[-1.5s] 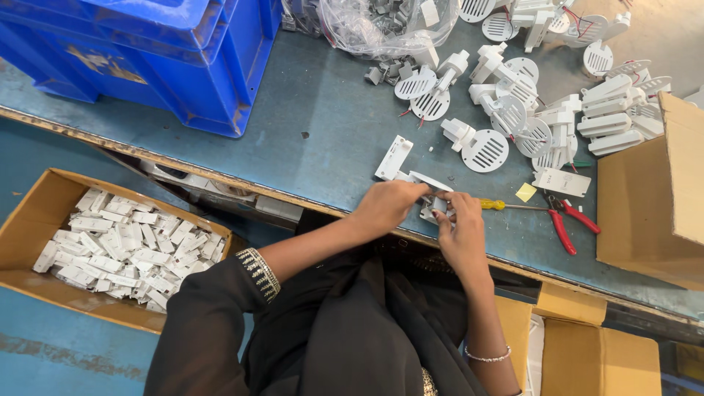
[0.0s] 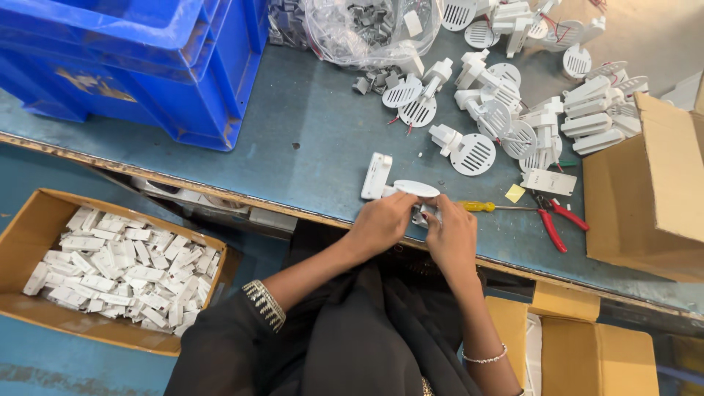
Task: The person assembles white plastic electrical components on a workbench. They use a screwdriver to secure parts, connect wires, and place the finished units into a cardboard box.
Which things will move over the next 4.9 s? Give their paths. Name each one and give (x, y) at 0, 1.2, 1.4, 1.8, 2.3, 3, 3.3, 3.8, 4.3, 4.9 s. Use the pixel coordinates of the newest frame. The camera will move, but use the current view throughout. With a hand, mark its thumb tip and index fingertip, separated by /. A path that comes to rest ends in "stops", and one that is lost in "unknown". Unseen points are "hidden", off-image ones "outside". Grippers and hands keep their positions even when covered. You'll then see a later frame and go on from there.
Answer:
white vented fixture with attached driver module: (405, 191) (400, 203) (398, 202) (400, 200) (399, 202) (404, 97) outside hidden hidden hidden
white fixture with round vented plate: (422, 102) (422, 102) (422, 102) (422, 102) (422, 102) (422, 102) (422, 102) (422, 102) (428, 104) (435, 33)
left hand: (409, 209)/(418, 200) (421, 227)/(421, 213) (416, 229)/(421, 211) (415, 225)/(419, 212) (416, 224)/(418, 214) (365, 104)/(374, 91) outside outside (411, 126)/(415, 127) outside
right hand: (426, 215)/(430, 204) (424, 236)/(431, 214) (424, 237)/(432, 214) (427, 237)/(432, 216) (428, 234)/(432, 216) (480, 220)/(481, 210) (469, 220)/(471, 210) (460, 217)/(459, 211) (462, 220)/(461, 213) (466, 219)/(463, 212)

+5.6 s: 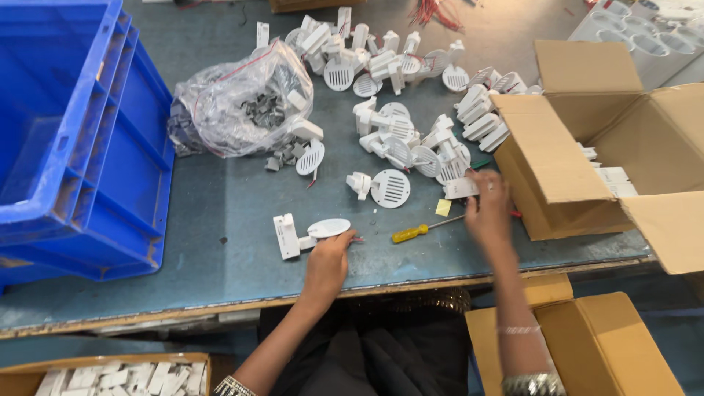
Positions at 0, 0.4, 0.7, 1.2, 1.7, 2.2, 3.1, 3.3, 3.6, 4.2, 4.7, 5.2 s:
white rectangular driver module: (462, 188) (469, 180) (397, 249) (390, 252) (384, 250) (393, 241) (382, 259) (380, 259) (374, 267) (361, 272) (376, 266) (376, 266)
yellow-handled screwdriver: (417, 231) (417, 231) (417, 231) (417, 231) (431, 204) (410, 240) (413, 266) (412, 266) (405, 267) (383, 268) (489, 236) (469, 254)
left hand: (346, 246)/(353, 232) (337, 244)/(342, 229) (344, 240)/(343, 232) (351, 248)/(347, 239) (350, 249)/(349, 245) (351, 250)/(348, 247) (351, 251)/(344, 247) (352, 256)/(348, 250) (352, 257)/(348, 251) (349, 261)/(347, 256) (349, 267)/(349, 263) (339, 270)/(348, 260)
right hand: (471, 199)/(469, 174) (477, 192)/(475, 165) (407, 259)/(408, 235) (423, 253)/(408, 242) (428, 214)/(426, 198) (394, 252)/(409, 233) (391, 280)/(408, 257) (388, 279)/(406, 255) (385, 282)/(383, 252) (375, 274)/(360, 258) (521, 218)/(467, 258) (471, 244)/(459, 270)

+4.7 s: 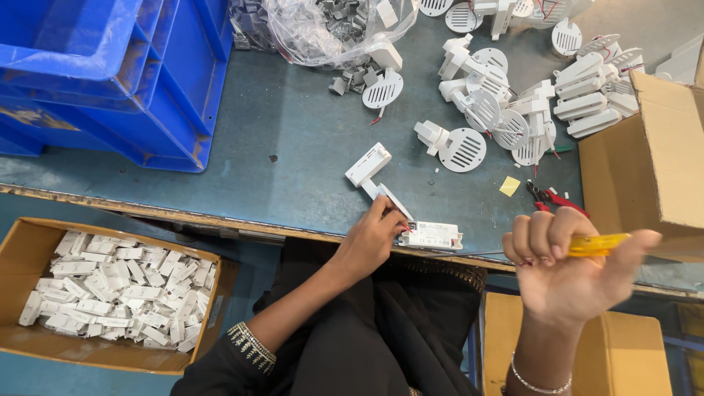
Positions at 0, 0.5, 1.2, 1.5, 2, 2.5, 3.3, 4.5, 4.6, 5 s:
yellow-handled screwdriver: (588, 245) (558, 254) (547, 248) (539, 245) (531, 243) (530, 248) (527, 243) (539, 243) (536, 240) (528, 234)
left hand: (402, 228)/(403, 224) (390, 229)/(404, 221) (391, 233)/(408, 222) (391, 234)/(407, 223) (396, 236)/(410, 227) (405, 235)/(413, 228) (400, 241)/(416, 230) (413, 231)/(411, 224) stops
right hand: (657, 241)/(560, 263) (580, 252)/(542, 273) (586, 240)/(531, 266) (569, 234)/(529, 262) (550, 233)/(523, 260) (546, 235)/(521, 259) (539, 232)/(517, 256) (547, 228)/(531, 256) (543, 227)/(528, 253) (536, 223)/(528, 248)

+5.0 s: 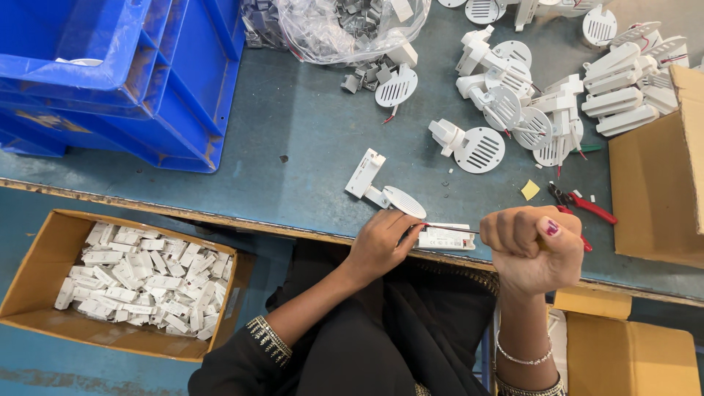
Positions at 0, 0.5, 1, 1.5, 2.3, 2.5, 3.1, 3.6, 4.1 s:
yellow-handled screwdriver: (537, 242) (531, 236) (501, 230) (506, 230) (509, 229) (510, 229) (511, 232) (515, 232) (561, 247)
right hand: (549, 227)/(541, 253) (554, 226)/(544, 249) (514, 218)/(517, 247) (520, 215)/(522, 244) (525, 216)/(525, 243) (524, 217)/(524, 244) (525, 219)/(522, 244) (535, 217)/(531, 242) (596, 239)/(573, 262)

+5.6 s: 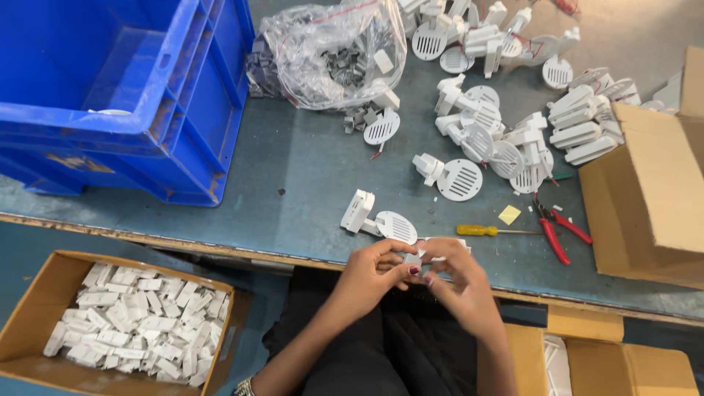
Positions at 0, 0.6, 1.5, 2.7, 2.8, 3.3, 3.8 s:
white rectangular driver module: (442, 252) (437, 247) (426, 248) (424, 243) (431, 246) stops
left hand: (416, 264)/(415, 252) (406, 262)/(407, 249) (406, 250)/(405, 222) (413, 242)/(411, 227) (414, 246)/(414, 234) (423, 258)/(420, 244) (419, 254)/(422, 235)
right hand: (431, 275)/(427, 249) (455, 254)/(457, 232) (421, 250)/(421, 229) (425, 245)/(422, 232) (425, 251)/(422, 236) (423, 262)/(431, 240) (427, 261)/(433, 240)

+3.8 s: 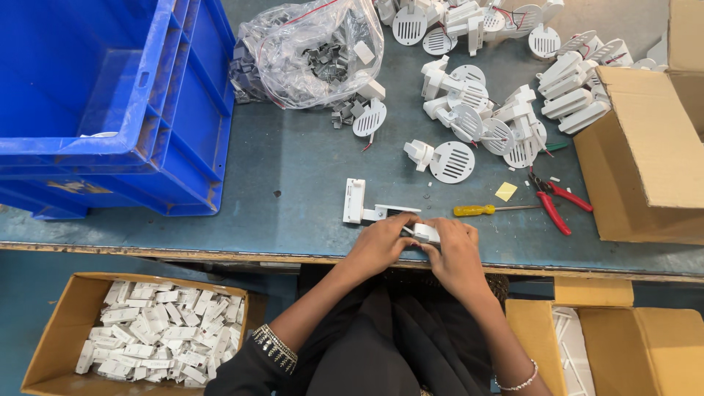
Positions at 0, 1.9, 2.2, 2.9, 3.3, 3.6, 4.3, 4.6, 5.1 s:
white fixture with round vented plate: (443, 161) (443, 161) (443, 161) (442, 154) (411, 195) (405, 192) (419, 185) (418, 185) (421, 193)
right hand: (423, 247)/(426, 224) (459, 219)/(457, 219) (456, 222)/(454, 221) (456, 219)/(453, 216) (450, 223)/(454, 211) (438, 224)/(440, 217) (451, 215)/(448, 209) (450, 215)/(449, 208) (457, 210)/(457, 208)

